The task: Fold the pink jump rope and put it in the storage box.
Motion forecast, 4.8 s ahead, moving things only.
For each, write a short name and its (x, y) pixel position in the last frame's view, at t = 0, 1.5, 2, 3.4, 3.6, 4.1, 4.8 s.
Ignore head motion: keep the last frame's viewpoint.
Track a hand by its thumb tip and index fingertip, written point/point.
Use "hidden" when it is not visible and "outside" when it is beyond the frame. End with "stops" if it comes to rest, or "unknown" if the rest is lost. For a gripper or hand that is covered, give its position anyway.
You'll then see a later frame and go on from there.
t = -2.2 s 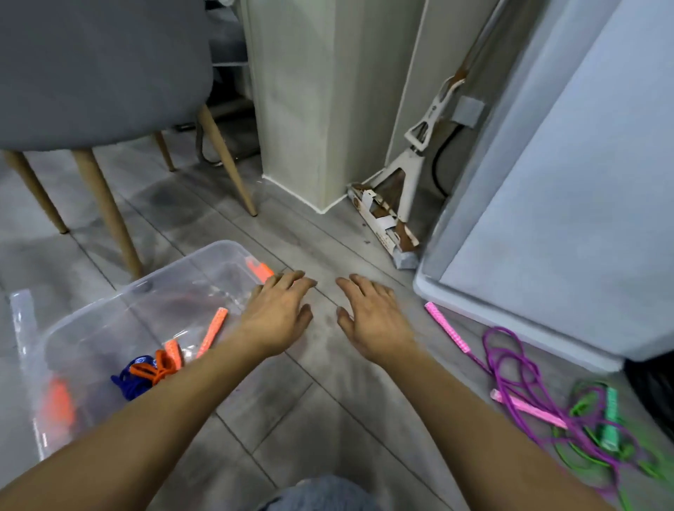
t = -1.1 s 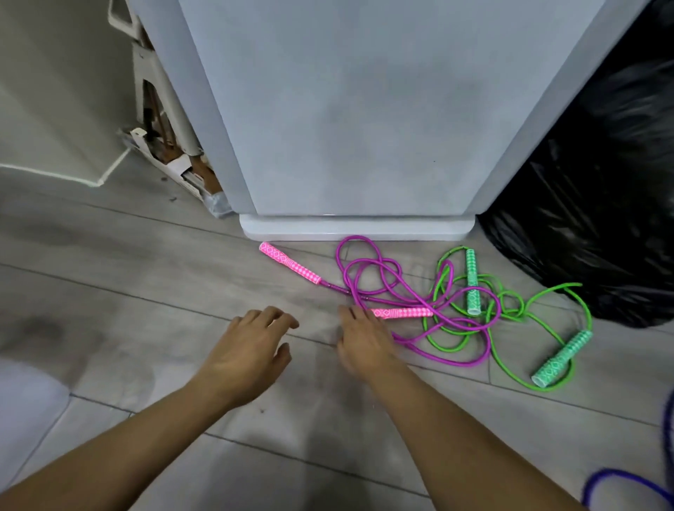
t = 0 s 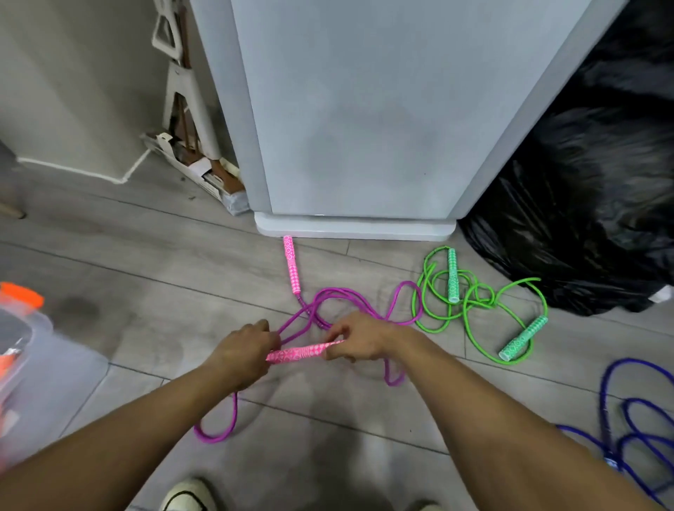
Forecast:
pink jump rope: (316, 332) (322, 324) (314, 295) (310, 307) (309, 306) (324, 298) (312, 287)
left hand: (268, 358)/(273, 346) (139, 221)/(167, 258) (209, 192)/(270, 215) (32, 158)/(64, 157) (156, 182)/(188, 208) (322, 268)/(357, 299) (83, 187)/(139, 184)
right hand: (327, 351)/(325, 349) (493, 213)/(531, 275) (360, 213)/(304, 172) (416, 274)/(422, 315) (394, 213)/(388, 259) (389, 183)/(379, 227) (407, 248)/(450, 318)

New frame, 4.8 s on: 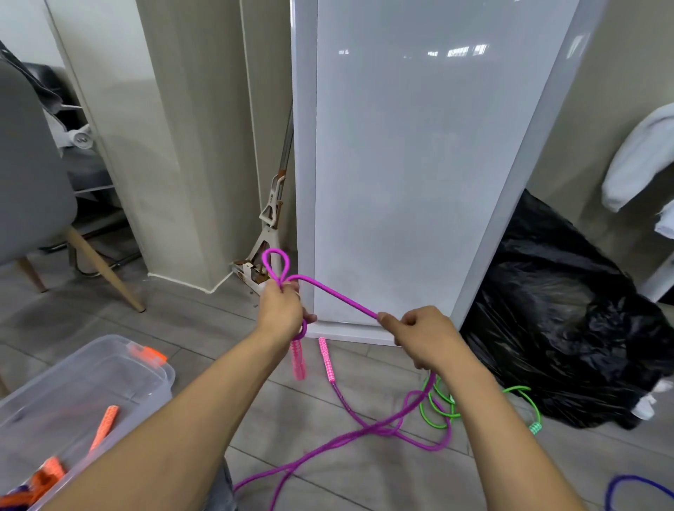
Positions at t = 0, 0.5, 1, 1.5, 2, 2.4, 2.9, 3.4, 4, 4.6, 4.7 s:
pink jump rope: (342, 363) (343, 363) (342, 355) (326, 357) (336, 342) (354, 352) (347, 352) (314, 336) (342, 341) (333, 335) (318, 326)
left hand: (282, 287)/(295, 288) (317, 286)/(327, 289) (339, 298)/(354, 304) (290, 288)/(291, 286) (305, 280)/(310, 278) (352, 297)/(357, 297) (355, 301)/(358, 315) (285, 288)/(294, 291) (339, 291)/(347, 291) (326, 291)/(332, 291) (308, 286)/(312, 283)
right hand: (384, 311)/(402, 342) (388, 294)/(370, 289) (350, 311)/(342, 306) (348, 336)/(342, 350) (397, 295)/(395, 308) (376, 292)/(371, 301) (380, 296)/(373, 303) (421, 298)/(408, 311) (352, 302)/(349, 302) (351, 312)/(347, 313) (348, 320)/(344, 322)

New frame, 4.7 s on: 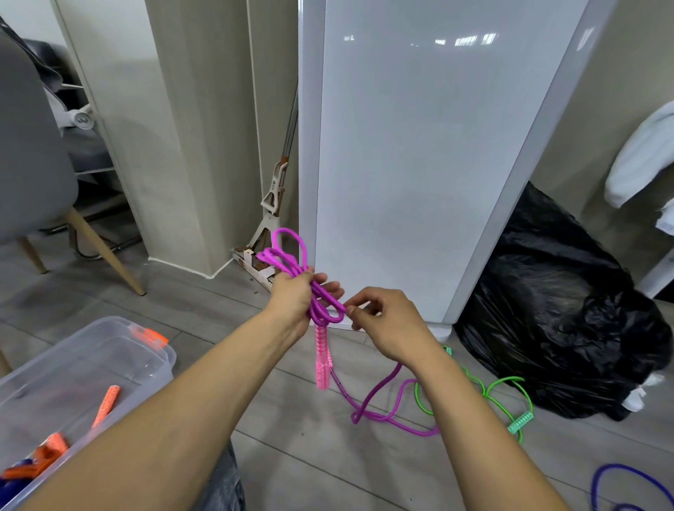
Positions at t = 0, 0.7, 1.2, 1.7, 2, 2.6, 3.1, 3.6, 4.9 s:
pink jump rope: (321, 311) (337, 314) (346, 321) (308, 309) (316, 307) (335, 314) (304, 304) (336, 306) (298, 301)
left hand: (312, 272)/(316, 269) (340, 276)/(346, 282) (361, 305)/(360, 317) (290, 273)/(296, 274) (313, 275)/(315, 278) (346, 285)/(349, 297) (291, 270)/(291, 270) (347, 281)/(348, 293) (293, 271)/(301, 282)
right hand: (351, 305)/(347, 307) (372, 290)/(369, 305) (363, 295)/(374, 305) (400, 301)/(408, 321) (405, 279)/(386, 282) (344, 305)/(341, 311) (373, 334)/(373, 353) (368, 294)/(363, 305) (405, 305)/(408, 320)

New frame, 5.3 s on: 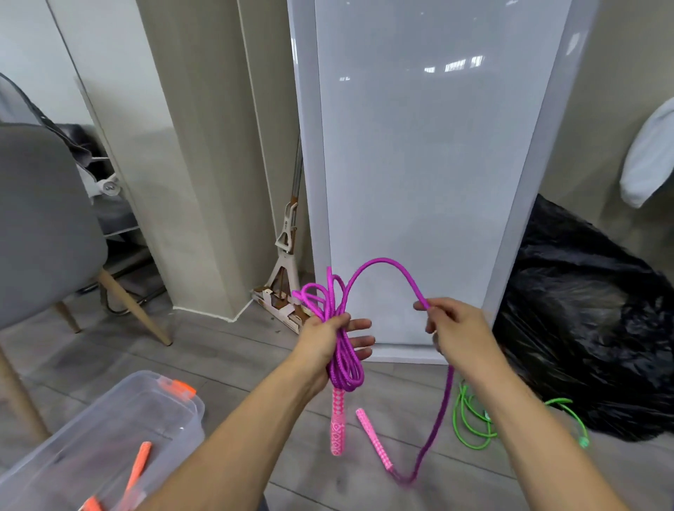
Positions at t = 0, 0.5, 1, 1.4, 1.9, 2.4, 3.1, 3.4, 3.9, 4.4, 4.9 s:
pink jump rope: (344, 348) (358, 353) (312, 332) (338, 329) (379, 352) (342, 332) (365, 342) (357, 351) (339, 348) (402, 385) (374, 342)
left hand: (348, 317)/(351, 315) (373, 327)/(375, 334) (305, 296)/(306, 298) (346, 307)/(353, 313) (395, 332)/(395, 341) (344, 315)/(342, 314) (375, 319)/(378, 329) (371, 332)/(371, 339) (351, 340)/(350, 344) (396, 391)/(385, 388) (372, 323)/(382, 340)
right hand: (429, 310)/(413, 308) (373, 342)/(376, 346) (404, 373)/(407, 392) (409, 321)/(408, 340) (401, 321)/(402, 338) (413, 343)/(425, 368) (403, 328)/(396, 346) (369, 360)/(373, 381) (425, 321)/(418, 333) (426, 318)/(425, 316) (413, 350)/(400, 360)

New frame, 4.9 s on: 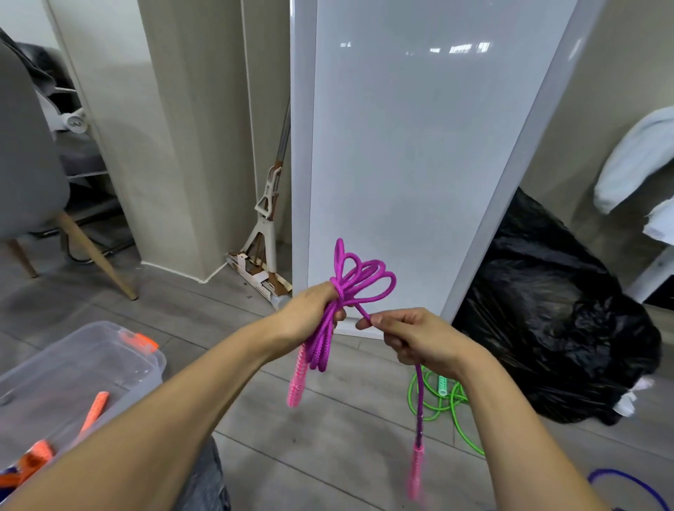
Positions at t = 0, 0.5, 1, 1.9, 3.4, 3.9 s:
pink jump rope: (337, 308) (343, 327) (353, 296) (341, 291) (343, 292) (340, 287)
left hand: (336, 288)/(345, 306) (341, 330)/(347, 319) (358, 295)/(351, 287) (340, 278)/(345, 273) (345, 289)/(349, 279) (340, 277)/(345, 272)
right hand: (373, 318)/(360, 327) (366, 320)/(366, 323) (366, 313)/(358, 328) (367, 308)/(363, 327) (382, 264)/(386, 264) (382, 265)/(396, 268)

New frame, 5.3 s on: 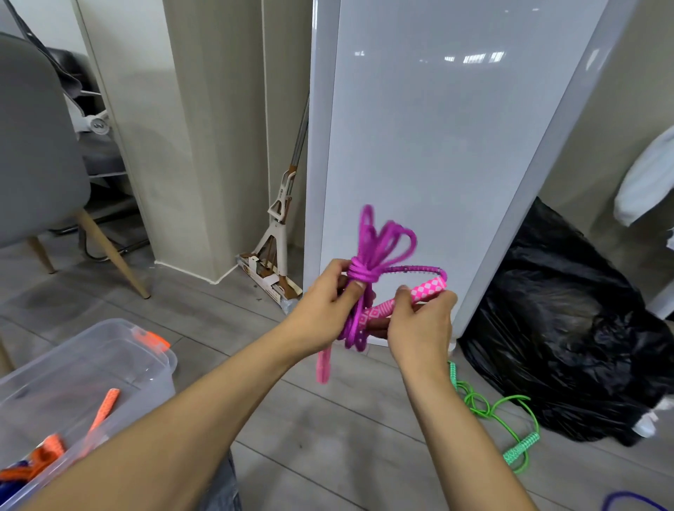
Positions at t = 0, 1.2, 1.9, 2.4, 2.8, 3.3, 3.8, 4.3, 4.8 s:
pink jump rope: (365, 287) (387, 304) (373, 311) (365, 315) (333, 291) (296, 285) (271, 289) (268, 298) (278, 320)
left hand: (358, 275)/(362, 267) (357, 334)/(383, 293) (368, 338)/(377, 314) (367, 310)/(364, 311) (339, 270)/(341, 279) (293, 251)/(303, 261) (277, 271)/(274, 272) (277, 283)/(265, 273) (270, 364)/(264, 306)
right hand: (405, 284)/(417, 295) (434, 297)/(428, 301) (410, 278)/(410, 293) (378, 302)/(380, 318) (348, 333)/(354, 324) (315, 381)/(328, 341) (301, 349)/(309, 355) (331, 352)/(342, 346) (300, 356)/(295, 325)

